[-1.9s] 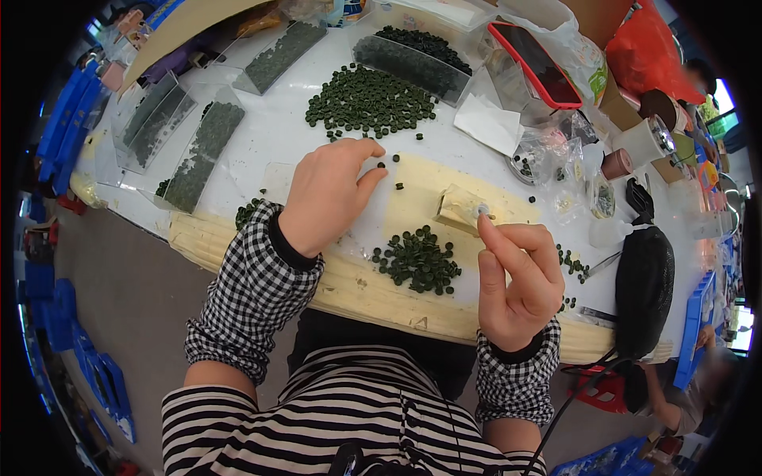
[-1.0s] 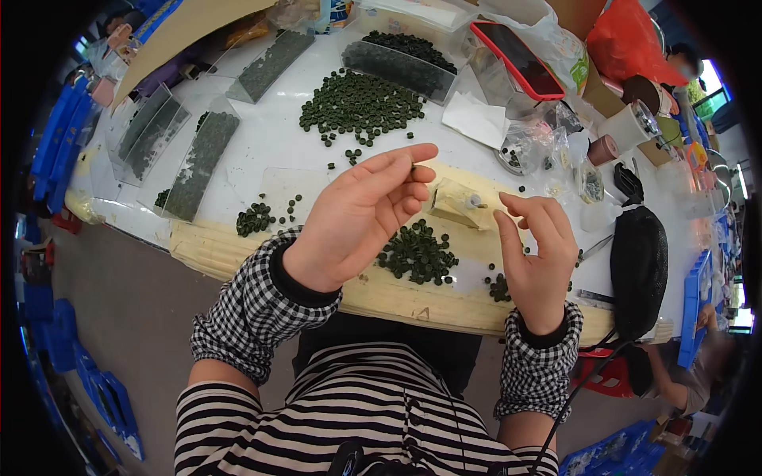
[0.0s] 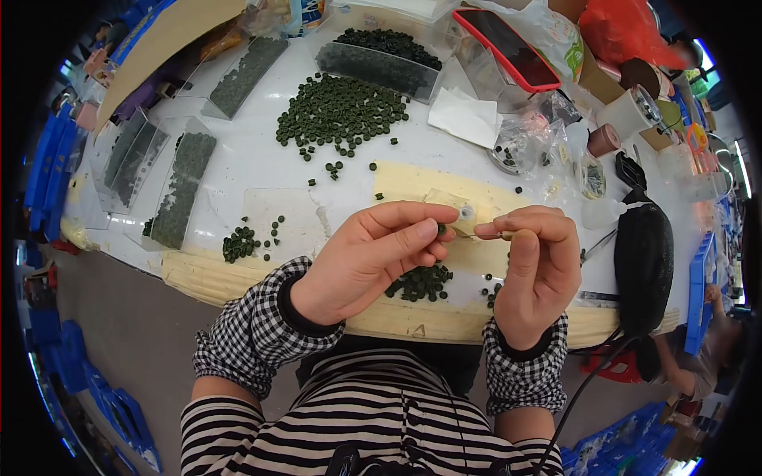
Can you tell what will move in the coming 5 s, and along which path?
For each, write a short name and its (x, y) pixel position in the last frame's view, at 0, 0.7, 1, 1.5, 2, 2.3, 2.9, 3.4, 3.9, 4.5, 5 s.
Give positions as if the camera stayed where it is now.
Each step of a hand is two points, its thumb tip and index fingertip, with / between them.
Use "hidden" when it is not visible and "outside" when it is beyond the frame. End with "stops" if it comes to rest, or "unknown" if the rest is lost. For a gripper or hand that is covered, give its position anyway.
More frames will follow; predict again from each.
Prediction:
thin metal needle tool with brass handle: (491, 236) (480, 234) (476, 231) (486, 209) (477, 215) stops
left hand: (422, 225)/(450, 212) (423, 229)/(449, 213) (423, 228)/(449, 213) (421, 231)/(429, 189) (424, 242)/(419, 180) (427, 242)/(422, 184) (427, 245)/(425, 186) (427, 247)/(428, 192) (425, 249)/(427, 211) (424, 253)/(434, 234) (431, 252)/(439, 225)
right hand: (510, 231)/(509, 223) (486, 230)/(494, 225) (486, 227)/(493, 223) (502, 207)/(512, 208) (493, 211)/(503, 211) (492, 212)/(502, 211) (470, 235)/(474, 219) (454, 249)/(452, 225) (449, 260)/(447, 231) stops

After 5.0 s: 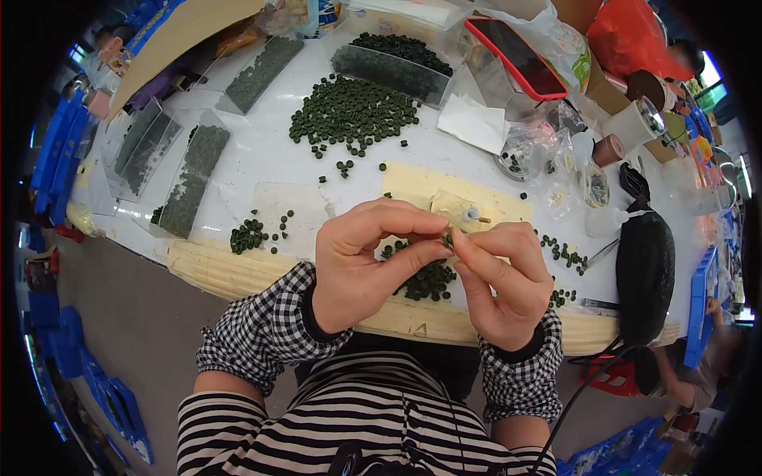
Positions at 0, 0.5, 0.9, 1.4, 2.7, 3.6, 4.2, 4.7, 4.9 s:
thin metal needle tool with brass handle: (483, 219) (483, 219) (483, 219) (483, 219) (483, 219) (483, 219) (498, 222) (511, 224) (491, 238)
small dark green bead: hidden hidden hidden hidden hidden (342, 196) (440, 191) (441, 222) (449, 236)
left hand: (437, 250)/(445, 223) (432, 256)/(440, 235) (426, 242)/(434, 224) (363, 200)/(368, 176) (367, 270)/(381, 258) (331, 196)/(350, 191) (420, 192)/(442, 182) (426, 206)/(447, 226) (434, 216)/(454, 240)
right hand: (453, 263)/(451, 232) (458, 256)/(458, 225) (462, 253)/(464, 224) (473, 250)/(475, 222) (475, 246)/(475, 222) (390, 304)/(374, 285) (493, 223)/(500, 207) (521, 227)/(530, 217) (500, 234)/(500, 222)

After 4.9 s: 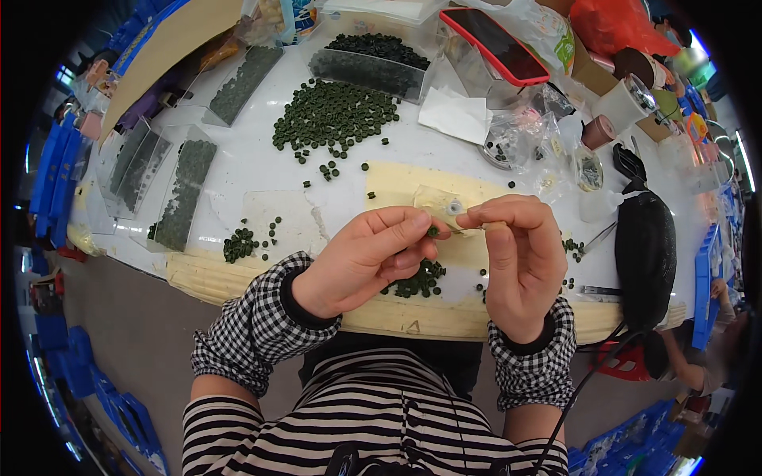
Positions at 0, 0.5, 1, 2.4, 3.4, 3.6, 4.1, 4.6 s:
thin metal needle tool with brass handle: (474, 230) (462, 226) (481, 218) (464, 208) stops
left hand: (416, 211)/(438, 235) (417, 214)/(440, 236) (417, 212)/(439, 233) (423, 238)/(428, 217) (412, 238)/(420, 215) (412, 238)/(420, 215) (414, 246)/(423, 215) (415, 245)/(422, 225)
right hand: (483, 225)/(482, 212) (474, 224)/(474, 214) (494, 214)/(495, 208) (445, 238)/(442, 216) (437, 252)/(428, 223) (437, 253)/(429, 223) (440, 251)/(434, 223) (441, 250)/(435, 222)

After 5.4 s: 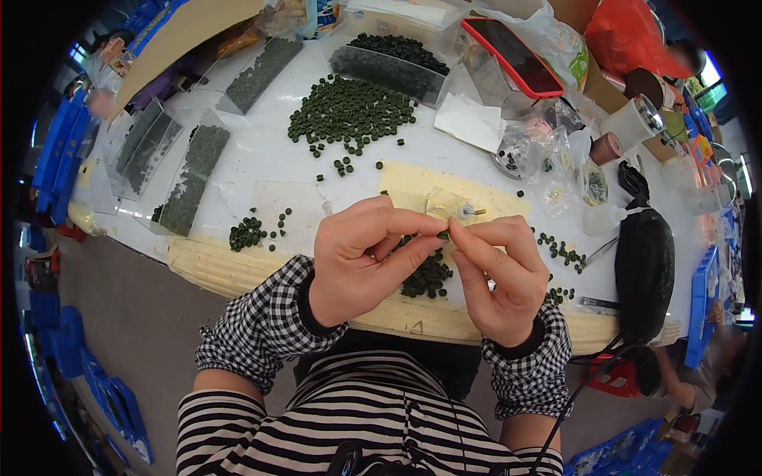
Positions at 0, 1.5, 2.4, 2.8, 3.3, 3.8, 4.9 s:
thin metal needle tool with brass handle: (479, 212) (479, 212) (479, 212) (479, 212) (479, 212) (479, 212) (496, 237)
small dark green bead: (444, 234) (443, 220) (443, 223) (443, 227) (444, 224) (439, 217) (452, 232)
left hand: (429, 244)/(437, 225) (428, 238)/(442, 210) (427, 237)/(445, 210) (425, 239)/(445, 209) (427, 236)/(447, 205) (429, 223)/(447, 208) (438, 230)/(464, 238)
right hand: (453, 251)/(451, 222) (455, 250)/(452, 222) (454, 252)/(449, 222) (450, 257)/(446, 228) (453, 254)/(448, 225) (466, 245)/(464, 215) (502, 236)/(511, 228)

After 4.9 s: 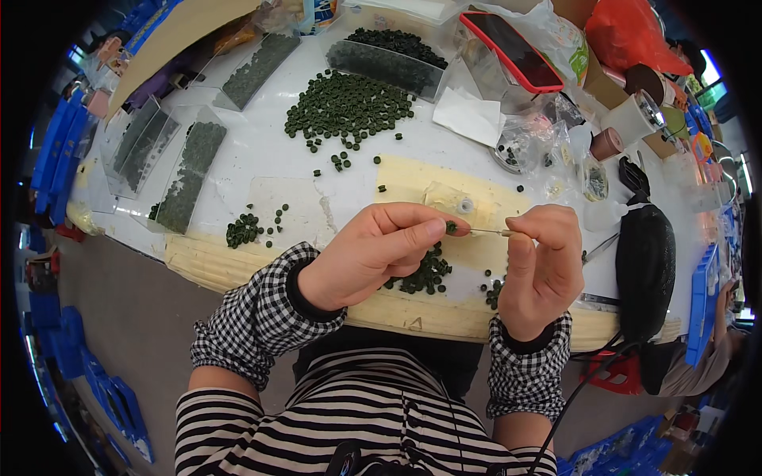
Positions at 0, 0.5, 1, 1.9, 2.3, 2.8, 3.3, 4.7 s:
thin metal needle tool with brass handle: (495, 232) (510, 223) (471, 206) (475, 210) (483, 216) (494, 225) (489, 229) (464, 233)
small dark green bead: (450, 227) (448, 223) (443, 220) (371, 181) stops
small dark green bead: hidden hidden hidden hidden (384, 179) (406, 198) (428, 218) (436, 234)
left hand: (436, 225)/(463, 233) (437, 222)/(460, 225) (432, 235)/(443, 210) (338, 146)/(353, 134) (370, 161)/(399, 173) (408, 207)/(427, 214) (414, 215)/(437, 209) (423, 234)/(436, 223)
right hand: (502, 231)/(511, 223) (519, 219)/(528, 217) (480, 211)/(486, 198) (486, 210)/(492, 198) (480, 215)/(490, 204) (508, 224)/(517, 216) (503, 229)/(511, 222) (475, 232)/(487, 225)

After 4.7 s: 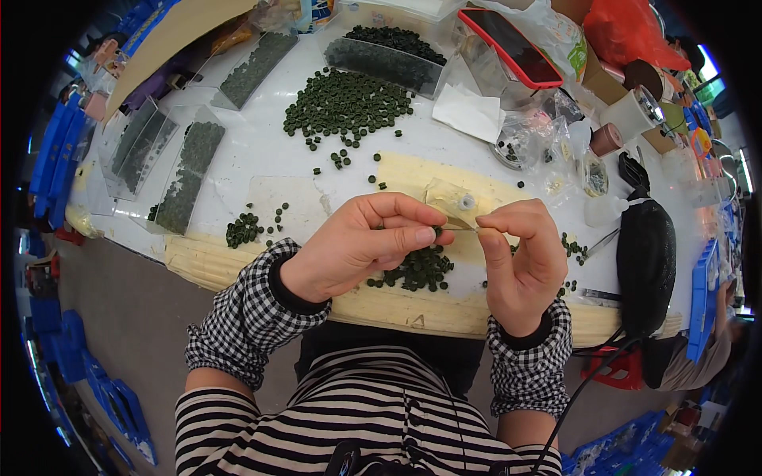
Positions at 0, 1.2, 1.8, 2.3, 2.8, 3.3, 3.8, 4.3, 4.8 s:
thin metal needle tool with brass handle: (466, 230) (477, 205) stops
small dark green bead: (437, 231) (431, 220) (428, 222) (428, 223) (431, 222) (431, 225) (423, 202) (364, 162) hidden
left hand: (424, 231)/(437, 220) (421, 235)/(424, 214) (422, 235)/(426, 216) (421, 237)/(425, 217) (417, 242)/(425, 217) (416, 242)/(425, 219) (412, 221)/(415, 203) (362, 173)/(363, 157) (332, 123)/(346, 126)
right hand: (476, 229)/(488, 221) (442, 249)/(437, 217) stops

